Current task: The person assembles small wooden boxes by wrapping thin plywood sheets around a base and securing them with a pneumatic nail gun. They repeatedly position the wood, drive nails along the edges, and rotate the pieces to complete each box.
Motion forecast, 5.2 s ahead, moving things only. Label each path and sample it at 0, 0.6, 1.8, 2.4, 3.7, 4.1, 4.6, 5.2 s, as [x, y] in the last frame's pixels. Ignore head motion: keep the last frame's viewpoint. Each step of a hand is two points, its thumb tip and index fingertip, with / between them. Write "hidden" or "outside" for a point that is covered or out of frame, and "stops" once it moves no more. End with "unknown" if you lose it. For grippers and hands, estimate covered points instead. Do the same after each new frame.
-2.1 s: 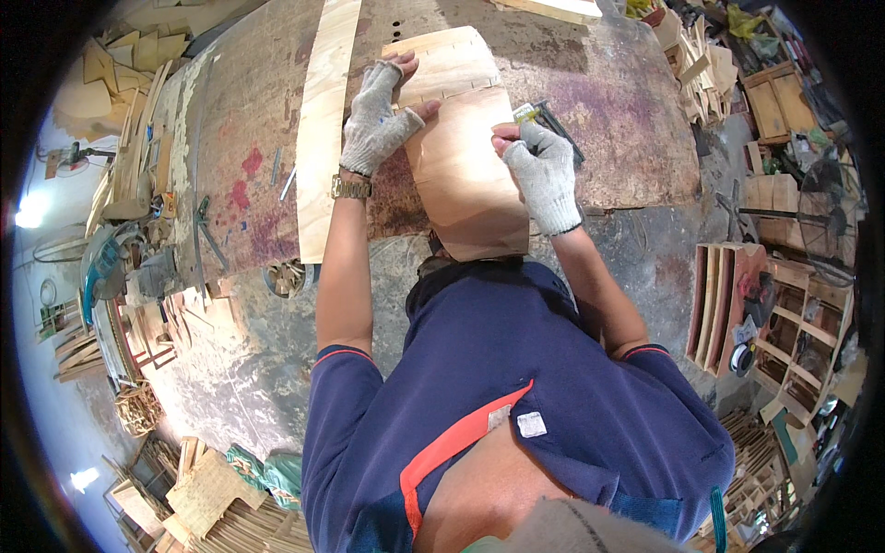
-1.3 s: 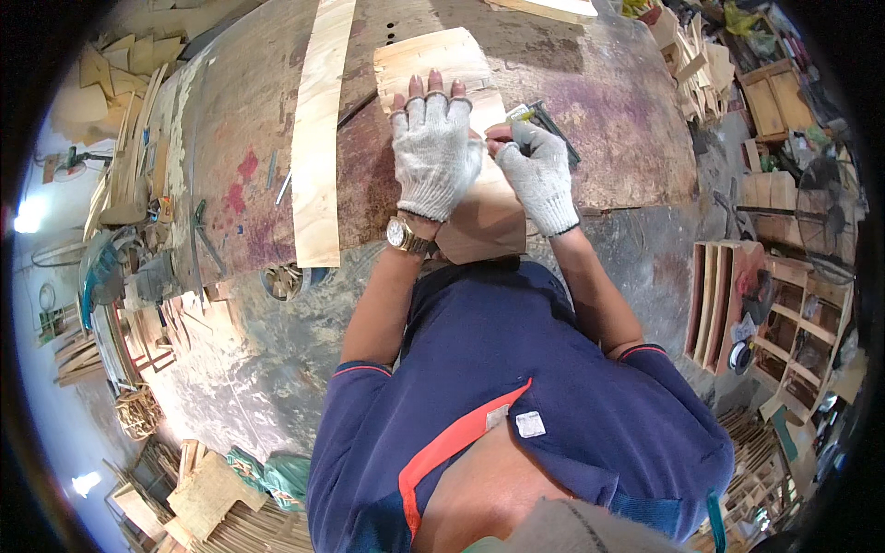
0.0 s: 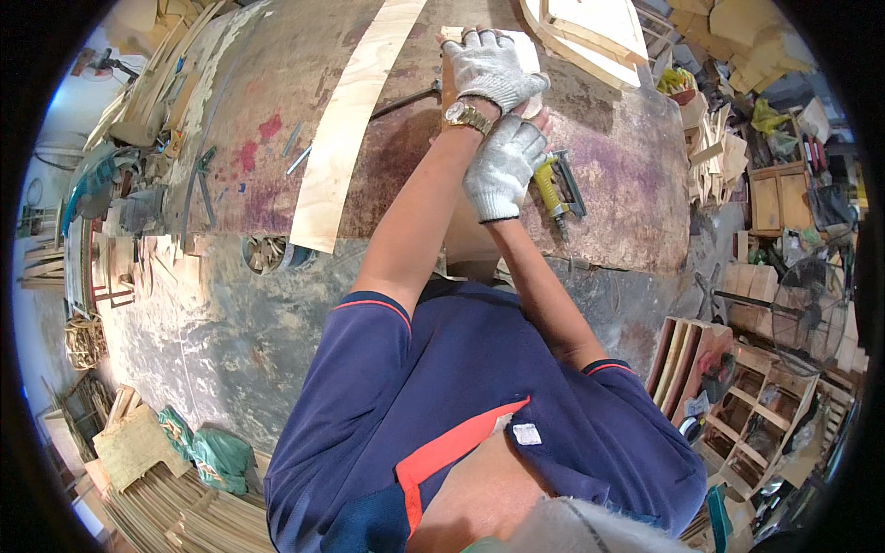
oval wooden box with plywood wrap: [487, 118] [487, 117] [489, 118] [485, 119] [481, 115] [482, 124] [478, 115] [463, 106]
left hand: [541, 79]/[499, 34] [538, 72]/[494, 31] [537, 68]/[497, 37] [535, 52]/[496, 14] [518, 42]/[476, 10] [516, 46]/[473, 10] [518, 46]/[474, 11] [499, 24]/[461, 16]
right hand: [484, 131]/[528, 102] [499, 130]/[529, 102] [444, 148]/[526, 111] [473, 118]/[523, 88] [431, 170]/[488, 117] [423, 181]/[487, 128] [428, 160]/[486, 105] [417, 156]/[468, 102]

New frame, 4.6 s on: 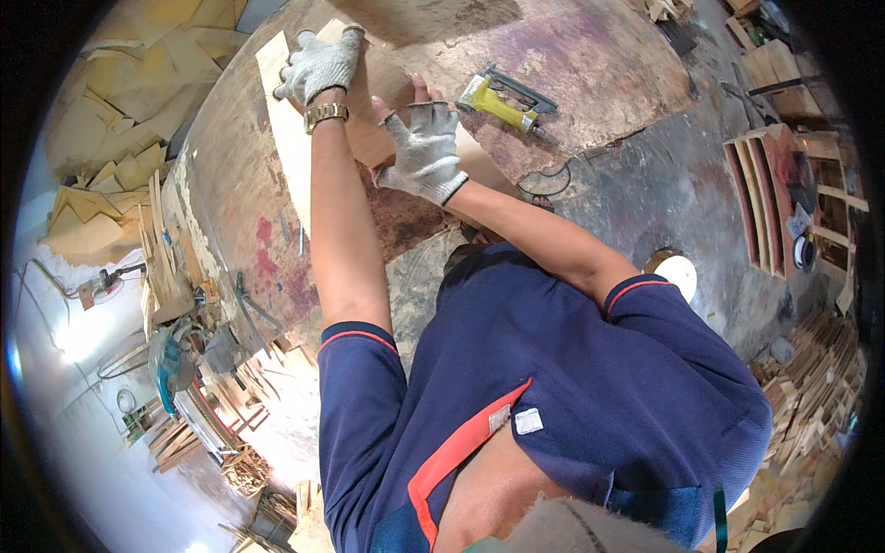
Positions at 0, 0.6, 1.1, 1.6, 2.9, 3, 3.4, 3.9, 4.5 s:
oval wooden box with plywood wrap: [380, 108] [369, 108] [377, 96] [389, 103] [360, 94] [362, 94] [396, 127] [412, 135] [415, 148]
yellow pneumatic nail gun: [505, 101] [505, 101] [505, 101] [505, 101] [505, 101] [505, 101] [505, 101] [509, 96] [472, 28]
left hand: [355, 29]/[302, 37] [336, 22]/[310, 41] [327, 19]/[305, 30] [345, 10]/[323, 20] [331, 6]/[315, 22] [330, 6]/[312, 23] [350, 25]/[321, 44] [413, 76]/[363, 81] [464, 119]/[398, 112]
right hand: [375, 175]/[370, 101] [361, 182]/[352, 113] [356, 161]/[360, 93] [365, 163]/[378, 92] [361, 171]/[368, 101] [358, 171]/[367, 102] [466, 144]/[476, 101] [502, 128]/[491, 89] [473, 54]/[465, 29]

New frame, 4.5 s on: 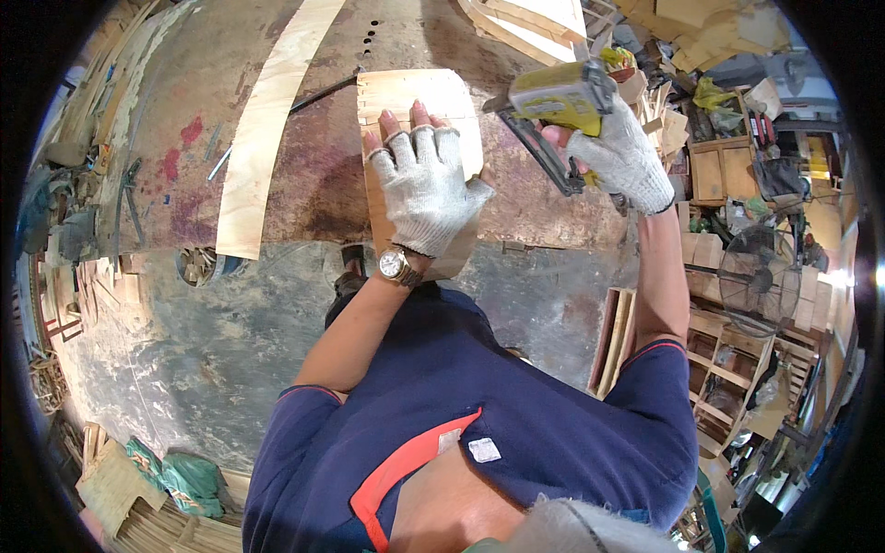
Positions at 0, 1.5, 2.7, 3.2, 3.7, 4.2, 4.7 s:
oval wooden box with plywood wrap: [420, 159] [420, 168] [406, 171] [413, 169] [418, 163] [432, 155] [431, 156]
yellow pneumatic nail gun: [553, 113] [491, 100] [450, 85] [463, 98] [468, 100] [547, 72] [549, 82]
left hand: [478, 167]/[434, 120] [439, 169]/[361, 136] [445, 170]/[373, 116] [444, 162]/[394, 135] [444, 144]/[392, 123] [433, 149]/[388, 125] [425, 144]/[395, 126]
right hand: [546, 134]/[547, 109] [480, 130]/[486, 94] [447, 120]/[438, 74] [464, 133]/[455, 90] [479, 134]/[460, 88] [541, 97]/[542, 75] [549, 110]/[552, 85]

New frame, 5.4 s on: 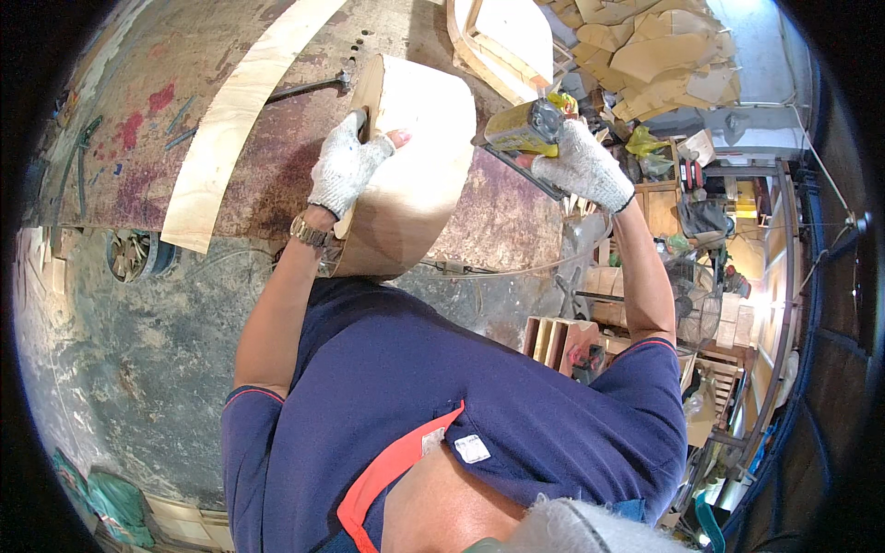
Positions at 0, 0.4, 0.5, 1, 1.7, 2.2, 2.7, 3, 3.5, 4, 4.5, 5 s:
oval wooden box with plywood wrap: [407, 162] [406, 161] [406, 160] [408, 153] [406, 150] [405, 150] [404, 143] [398, 144] [394, 141] [395, 143] [400, 135] [405, 133]
yellow pneumatic nail gun: [526, 135] [491, 116] [496, 114] [520, 122] [514, 138] [507, 156] [510, 153] [486, 100] [470, 77] [473, 102] [493, 108] [548, 133]
left hand: [407, 137]/[382, 126] [407, 136]/[386, 128] [410, 132]/[384, 125] [430, 127]/[416, 91] [434, 108]/[418, 77] [434, 93]/[418, 66] [397, 128]/[360, 100] [405, 156]/[372, 132] [413, 159]/[376, 132] [418, 153]/[378, 127] [417, 136]/[381, 118] [408, 147]/[374, 131]
right hand: [521, 159]/[521, 133] [496, 145]/[500, 108] [496, 141]/[500, 100] [512, 143]/[518, 116] [508, 161]/[511, 133] [504, 184]/[508, 164] [501, 178]/[508, 153] [478, 124]/[480, 93] [463, 100]/[456, 71] [462, 133]/[459, 102] [491, 134]/[488, 112] [544, 148]/[540, 132]

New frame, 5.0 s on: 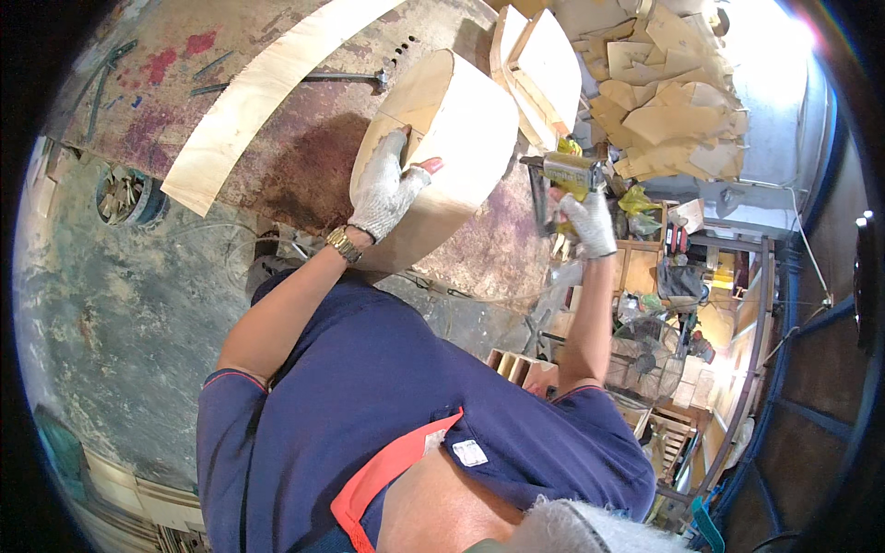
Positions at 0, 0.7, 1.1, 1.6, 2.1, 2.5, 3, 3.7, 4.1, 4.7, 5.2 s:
oval wooden box with plywood wrap: [436, 149] [407, 183] [443, 180] [434, 162] [430, 165] [423, 166] [421, 165] [427, 163] [444, 163] stops
yellow pneumatic nail gun: [561, 180] [474, 233] [460, 213] [504, 200] [562, 139] [535, 122] [522, 144] [537, 143] [567, 178] [562, 186] [555, 196]
left hand: [437, 164]/[405, 139] [376, 226]/[343, 175] [418, 173]/[423, 127] [474, 247]/[484, 197] [480, 232]/[500, 194] [487, 228]/[503, 197] [497, 243]/[505, 213] [495, 237]/[493, 218] [472, 233]/[485, 218] [473, 221]/[487, 208] [477, 228]/[483, 210]
right hand: [557, 194]/[556, 178] [439, 228]/[406, 217] [451, 215]/[467, 209] [484, 208]/[487, 197] [553, 157]/[555, 136] [527, 139]/[526, 122] [511, 170]/[514, 138] [522, 162]/[530, 142] [568, 186]/[565, 169] [553, 203]/[558, 182] [542, 216]/[549, 189]

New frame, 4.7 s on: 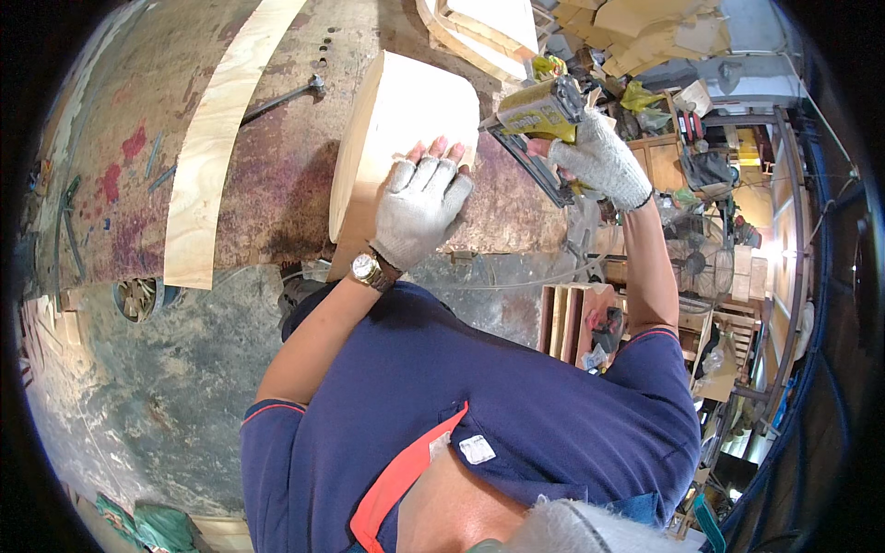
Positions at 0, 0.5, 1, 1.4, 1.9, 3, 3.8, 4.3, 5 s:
oval wooden box with plywood wrap: [404, 149] [406, 148] [396, 148] [403, 142] [399, 130] [391, 124] [406, 117] stops
yellow pneumatic nail gun: [536, 124] [530, 140] [466, 114] [519, 122] [509, 89] [458, 82] [549, 96] [535, 99] [522, 126]
left hand: [455, 195]/[463, 177] [462, 201]/[461, 181] [453, 209]/[452, 197] [448, 210]/[454, 178] [453, 184]/[460, 163] [469, 164]/[478, 142] [455, 186]/[471, 156] [448, 180]/[465, 156] [440, 175]/[450, 150]
right hand: [531, 148]/[530, 121] [522, 169]/[521, 135] [464, 146]/[478, 111] [515, 150]/[522, 120] [503, 112]/[503, 88] [457, 110]/[448, 75] [544, 113]/[541, 90] [532, 120]/[531, 98] [518, 150]/[518, 123]

